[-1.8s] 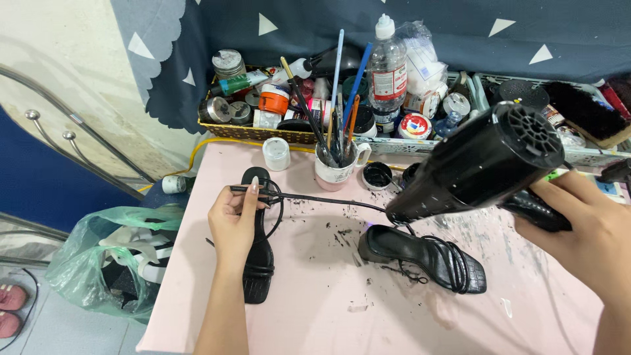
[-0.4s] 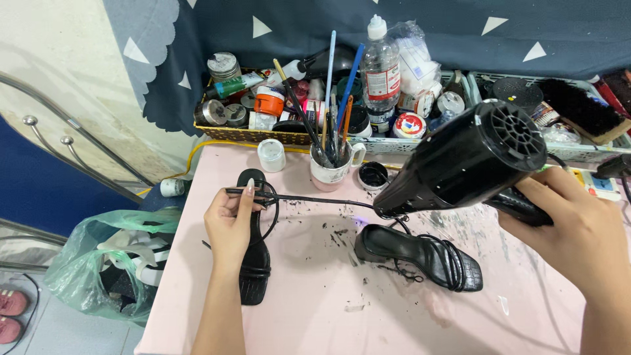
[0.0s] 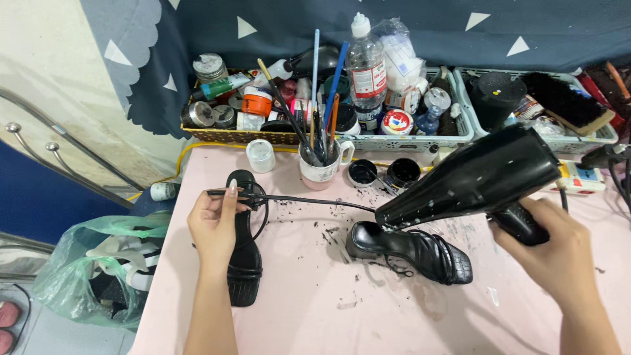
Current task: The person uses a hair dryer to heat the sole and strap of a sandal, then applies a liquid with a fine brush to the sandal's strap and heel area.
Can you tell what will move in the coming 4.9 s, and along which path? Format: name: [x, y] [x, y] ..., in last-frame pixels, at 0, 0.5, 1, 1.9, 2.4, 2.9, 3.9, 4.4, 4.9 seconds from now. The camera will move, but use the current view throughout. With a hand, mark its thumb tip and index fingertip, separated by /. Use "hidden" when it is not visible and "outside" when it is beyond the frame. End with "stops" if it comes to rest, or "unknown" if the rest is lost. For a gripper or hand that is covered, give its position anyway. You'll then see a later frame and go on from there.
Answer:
black hair dryer: [478, 179] [511, 212] [511, 211] stops
fine clear-handled brush: [386, 185] [386, 185] [386, 185] [386, 185] [386, 185] [386, 185] [386, 185] [415, 203] [412, 201]
left hand: [232, 191]/[234, 195] [233, 190]/[234, 195] [231, 190]/[233, 191] [360, 293]/[358, 282] [433, 310]/[445, 297] [399, 272]/[404, 251] [397, 295]/[395, 269] [376, 247]/[377, 221] [372, 263]/[372, 221]
right hand: [495, 228]/[513, 201] [510, 253]/[518, 249] [511, 243]/[533, 231] [423, 280]/[417, 228] [448, 279]/[440, 272] [488, 280]/[484, 265] [463, 258]/[453, 243] [416, 218]/[420, 208] [415, 215]/[421, 210]

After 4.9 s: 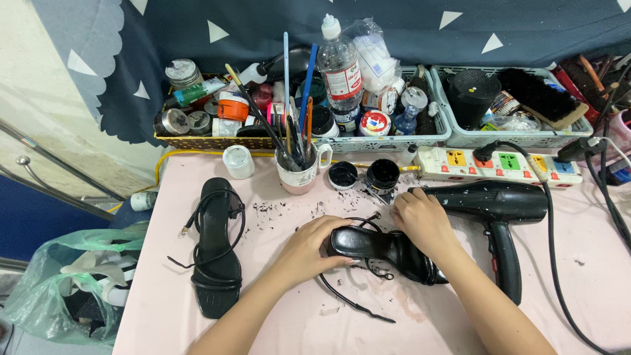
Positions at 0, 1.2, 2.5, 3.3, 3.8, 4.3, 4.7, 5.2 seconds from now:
fine clear-handled brush: [385, 202] [474, 233] [459, 259] [381, 166] [397, 171] [450, 268] [448, 264] [447, 262]
left hand: [350, 266]/[349, 223] [375, 179]/[369, 175] [376, 182]/[369, 178] [344, 210]/[336, 204] [352, 197]/[339, 197] [372, 179]/[362, 171] stops
right hand: [393, 215]/[399, 209] [509, 235]/[501, 242] [452, 255]/[455, 252] [365, 172]/[373, 173] [403, 169]/[408, 169] [436, 263]/[445, 262] [433, 257]/[444, 258] [429, 253]/[441, 255]

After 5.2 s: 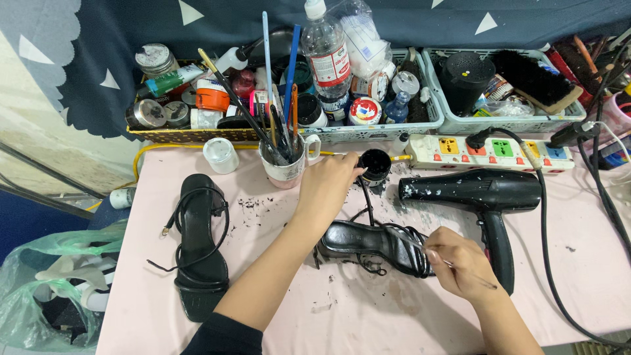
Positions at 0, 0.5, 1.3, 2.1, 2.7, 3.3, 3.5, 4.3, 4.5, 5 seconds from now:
fine clear-handled brush: [441, 259] [439, 262] [438, 225] [445, 213] [410, 228] [422, 257] [420, 253] [469, 270] [442, 212] [391, 196]
left hand: [361, 173]/[349, 165] [362, 172]/[350, 164] [362, 172]/[350, 165] [361, 172]/[351, 168] [360, 173]/[348, 170] [359, 173]/[347, 170] [359, 173]/[348, 171] [354, 179]/[341, 176] [343, 191]/[330, 187] [340, 184]/[329, 182]
right hand: [423, 249]/[435, 251] [421, 247]/[431, 252] [416, 216]/[428, 218] [439, 204]/[444, 212] [417, 231]/[424, 233] [404, 245]/[420, 252] [403, 245]/[419, 249] [439, 248]/[445, 248] [427, 212]/[433, 207] [410, 213]/[386, 193]

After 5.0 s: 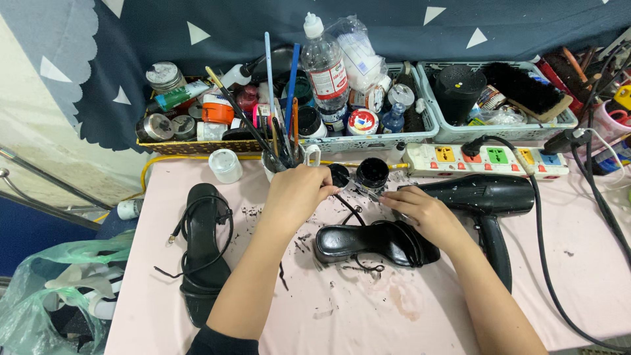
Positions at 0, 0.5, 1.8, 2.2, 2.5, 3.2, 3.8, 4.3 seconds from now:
black hair dryer: [477, 195] [477, 195] [477, 195] [478, 197] [477, 196] [465, 234] [463, 232] [460, 228]
black strappy heeled sandal: [376, 244] [378, 245] [376, 262] stops
left hand: [338, 191]/[326, 189] [341, 190]/[328, 188] [352, 196]/[341, 189] [344, 201]/[330, 188] [304, 199]/[295, 190] [354, 174]/[347, 179] [353, 176]/[346, 186] [348, 176]/[341, 184]
right hand: [406, 218]/[383, 199] [462, 204]/[466, 195] [394, 227]/[399, 218] [470, 246]/[507, 237] [477, 245]/[488, 242] [493, 267]/[513, 264] [493, 265]/[516, 261] [490, 263]/[508, 253]

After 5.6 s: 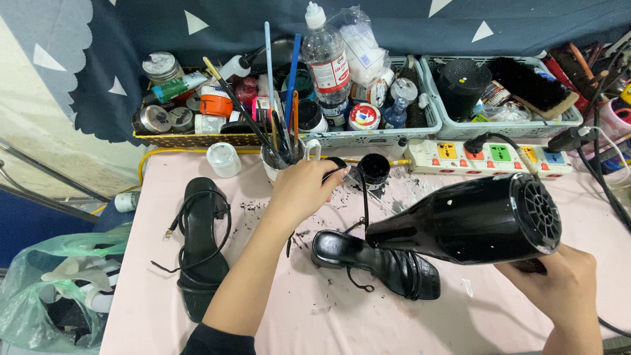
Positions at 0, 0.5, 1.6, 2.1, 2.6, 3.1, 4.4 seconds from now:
black hair dryer: [471, 222] [482, 221] [484, 231] [504, 226] [497, 228] [499, 227] [487, 238]
right hand: [497, 255]/[517, 251] [502, 254]/[522, 243] [502, 260]/[520, 251] [505, 247]/[534, 231] [508, 251]/[533, 233] [508, 246]/[543, 226] [511, 262]/[528, 250]

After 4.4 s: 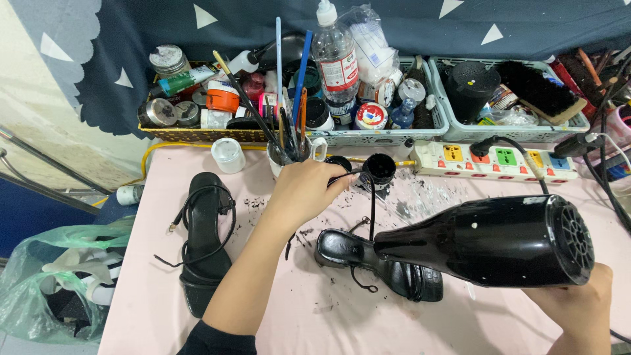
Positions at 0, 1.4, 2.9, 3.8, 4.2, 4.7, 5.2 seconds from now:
black hair dryer: [491, 242] [509, 236] [471, 242] [488, 246] [492, 247] [511, 251] [494, 246]
right hand: [514, 267]/[531, 255] [509, 256]/[554, 235] [510, 267]/[524, 261] [521, 267]/[535, 264] [525, 266]/[536, 255] [533, 268]/[553, 255] [521, 265]/[538, 258]

